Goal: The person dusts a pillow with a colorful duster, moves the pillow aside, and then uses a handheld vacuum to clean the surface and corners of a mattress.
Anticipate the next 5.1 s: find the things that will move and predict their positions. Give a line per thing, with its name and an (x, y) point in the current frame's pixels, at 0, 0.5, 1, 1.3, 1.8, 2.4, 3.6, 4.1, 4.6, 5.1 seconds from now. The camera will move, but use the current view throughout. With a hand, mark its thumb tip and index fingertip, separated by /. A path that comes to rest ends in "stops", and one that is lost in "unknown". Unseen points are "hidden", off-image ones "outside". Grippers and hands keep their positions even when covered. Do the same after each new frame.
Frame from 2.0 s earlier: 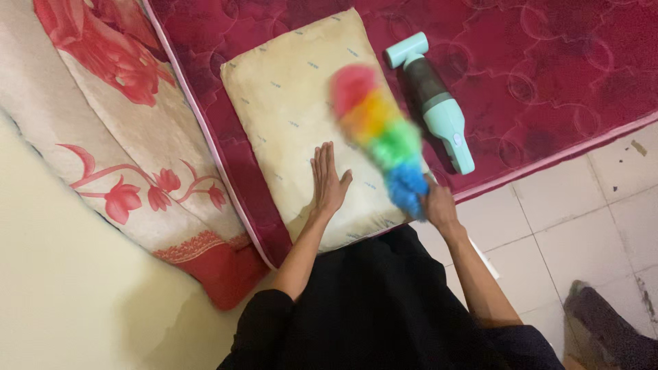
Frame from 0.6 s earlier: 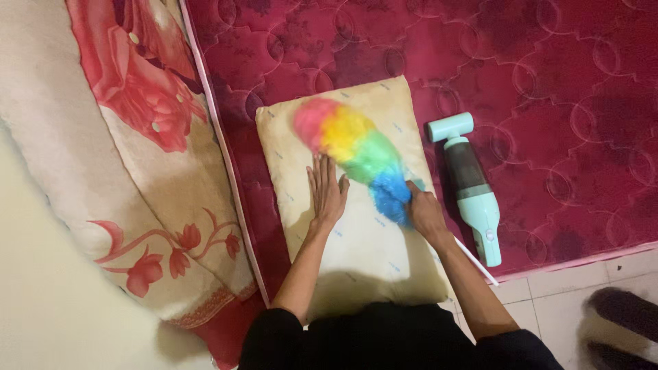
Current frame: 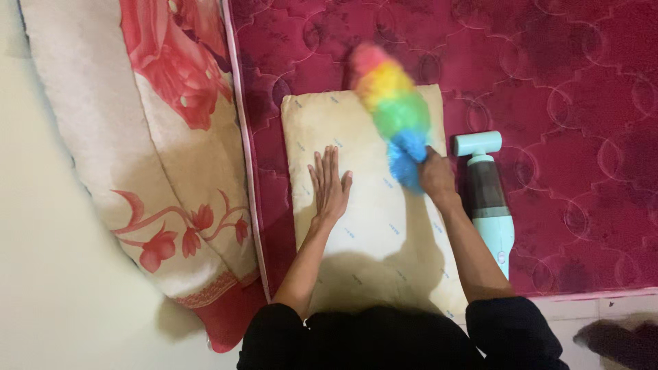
rainbow feather duster: (403, 121) (344, 148) (349, 193) (349, 214) (360, 261) (419, 314) (466, 164) (462, 168) stops
cream patterned pillow: (370, 206) (370, 206) (370, 206) (370, 206) (370, 206) (370, 206) (370, 206) (375, 208) (374, 211) (328, 213)
left hand: (350, 173)/(333, 149) (327, 183)/(305, 163) (329, 220)/(311, 200) (326, 252)/(310, 233) (321, 304)/(319, 292) (356, 341)/(353, 332) (355, 254)/(352, 236) (343, 251)/(298, 240) (335, 257)/(303, 245) (291, 272)/(267, 255)
right hand: (423, 161)/(423, 152) (384, 170)/(375, 155) (385, 220)/(373, 199) (387, 241)/(373, 222) (401, 294)/(387, 273) (468, 359)/(459, 338) (462, 226)/(480, 200) (423, 250)/(436, 226) (409, 260)/(430, 227) (370, 265)/(385, 229)

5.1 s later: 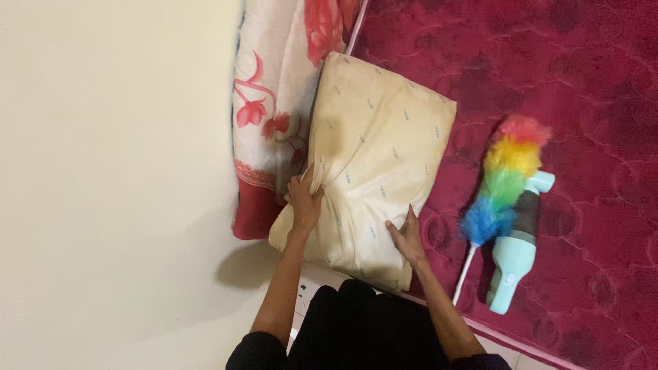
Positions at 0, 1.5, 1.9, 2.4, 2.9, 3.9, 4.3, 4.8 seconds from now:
rainbow feather duster: (500, 193) (500, 193) (496, 193) (447, 126) (370, 126) (375, 129) stops
cream patterned pillow: (370, 170) (348, 149) (353, 159) stops
mint green handheld vacuum: (519, 238) (519, 238) (519, 238) (519, 238) (519, 238) (514, 234) (504, 233) (525, 238)
left hand: (323, 190)/(313, 165) (360, 231)/(364, 198) (372, 233)/(373, 198) (379, 218)/(382, 200) (340, 220)/(341, 193) (455, 289)/(459, 277) (474, 328)/(477, 311) (506, 321)/(509, 300)
right hand: (386, 223)/(411, 205) (408, 213)/(417, 204) (461, 250)/(488, 257) (404, 202)/(407, 198) (349, 201)/(351, 196) (490, 290)/(502, 286) (478, 285)/(495, 270) (515, 289)/(514, 285)

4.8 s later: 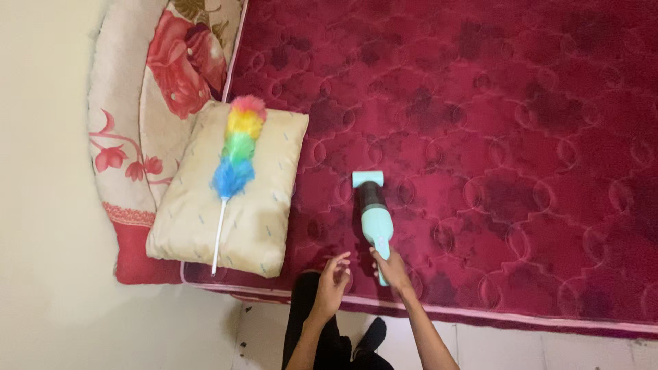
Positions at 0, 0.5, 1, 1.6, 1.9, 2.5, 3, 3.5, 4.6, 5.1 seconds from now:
mint green handheld vacuum: (374, 211) (391, 194) (374, 122) (376, 103) (406, 89) (479, 100) (444, 74) (374, 54) outside outside
left hand: (348, 271)/(348, 254) (370, 212)/(367, 193) (353, 115)/(347, 126) (364, 93)/(364, 103) (398, 79)/(382, 92) (477, 63)/(452, 89) (437, 44)/(415, 63) (362, 22)/(352, 44) outside/(314, 0) outside
right hand: (371, 252)/(375, 251) (393, 232)/(396, 232) (377, 150)/(382, 151) (376, 108)/(376, 123) (418, 104)/(425, 112) (500, 137)/(495, 120) (474, 92)/(470, 94) (389, 68)/(392, 74) outside outside

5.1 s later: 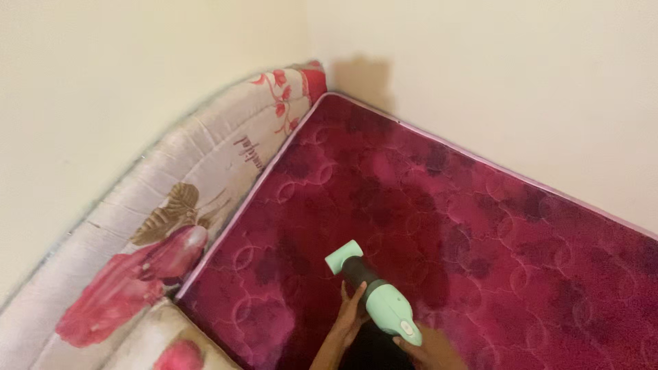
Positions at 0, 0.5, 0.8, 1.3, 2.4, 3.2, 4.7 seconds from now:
mint green handheld vacuum: (379, 294) (404, 264) (383, 245) (347, 184) (363, 160) (364, 154) (332, 123)
left hand: (363, 280)/(342, 285) (385, 255)/(368, 255) (368, 237)/(350, 237) (339, 167)/(328, 175) (319, 152)/(325, 132) (317, 154)/(324, 135) (326, 169)/(317, 139)
right hand: (398, 338)/(403, 327) (429, 299)/(427, 290) (402, 286)/(408, 280) (348, 212)/(357, 224) (359, 178)/(373, 175) (366, 172)/(374, 171) (326, 143)/(333, 150)

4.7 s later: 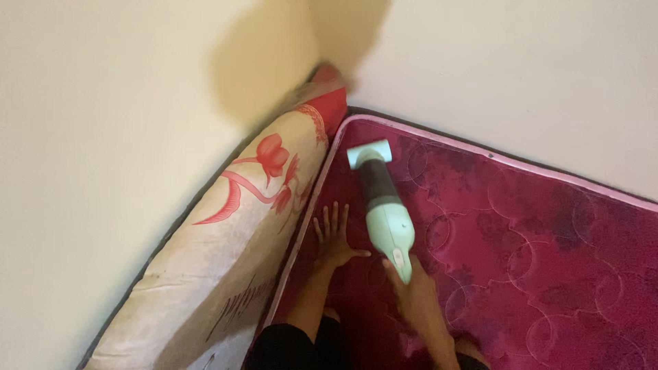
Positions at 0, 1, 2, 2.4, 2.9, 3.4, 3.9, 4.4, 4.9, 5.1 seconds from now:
mint green handheld vacuum: (385, 209) (413, 247) (393, 213) (394, 234) (399, 288) (408, 337) (402, 310) (396, 299) (403, 335) (400, 330)
left hand: (370, 257)/(343, 204) (371, 257)/(343, 204) (373, 259)/(343, 207) (374, 254)/(344, 203) (373, 270)/(346, 232) (352, 289)/(335, 230) stops
right hand: (387, 262)/(397, 266) (418, 306)/(435, 307) (386, 266)/(394, 266) (386, 279)/(406, 264) (398, 350)/(424, 326) outside outside/(428, 338) (388, 358)/(421, 323) outside/(432, 367) outside/(429, 365)

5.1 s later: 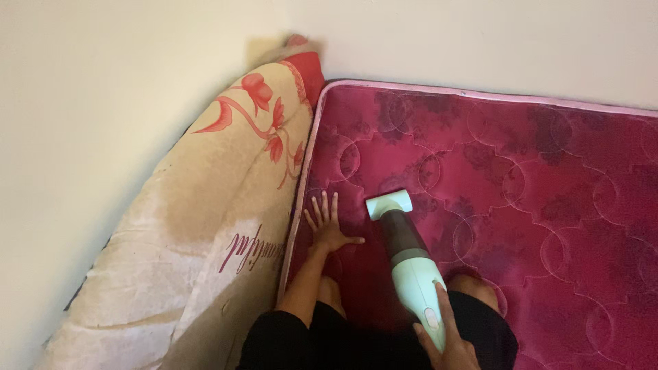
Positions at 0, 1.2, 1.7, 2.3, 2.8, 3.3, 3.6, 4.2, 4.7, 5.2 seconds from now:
mint green handheld vacuum: (411, 262) (403, 210) (382, 136) (377, 83) (372, 68) (368, 80) (365, 91) (396, 175) (402, 188) (385, 150)
left hand: (365, 243)/(333, 193) (355, 224)/(344, 200) (366, 179)/(325, 138) (366, 194)/(329, 148) (362, 192)/(330, 145) (358, 191)/(331, 150) (360, 196)/(333, 154) (370, 211)/(340, 178) (389, 222)/(340, 187) (390, 221)/(341, 187)
right hand: (416, 327)/(446, 287) (407, 263)/(429, 224) (401, 178)/(408, 143) (408, 116)/(403, 81) (403, 97)/(396, 67) (398, 113)/(390, 81) (389, 128)/(387, 88) (415, 226)/(424, 185) (417, 240)/(430, 203) (399, 197)/(413, 161)

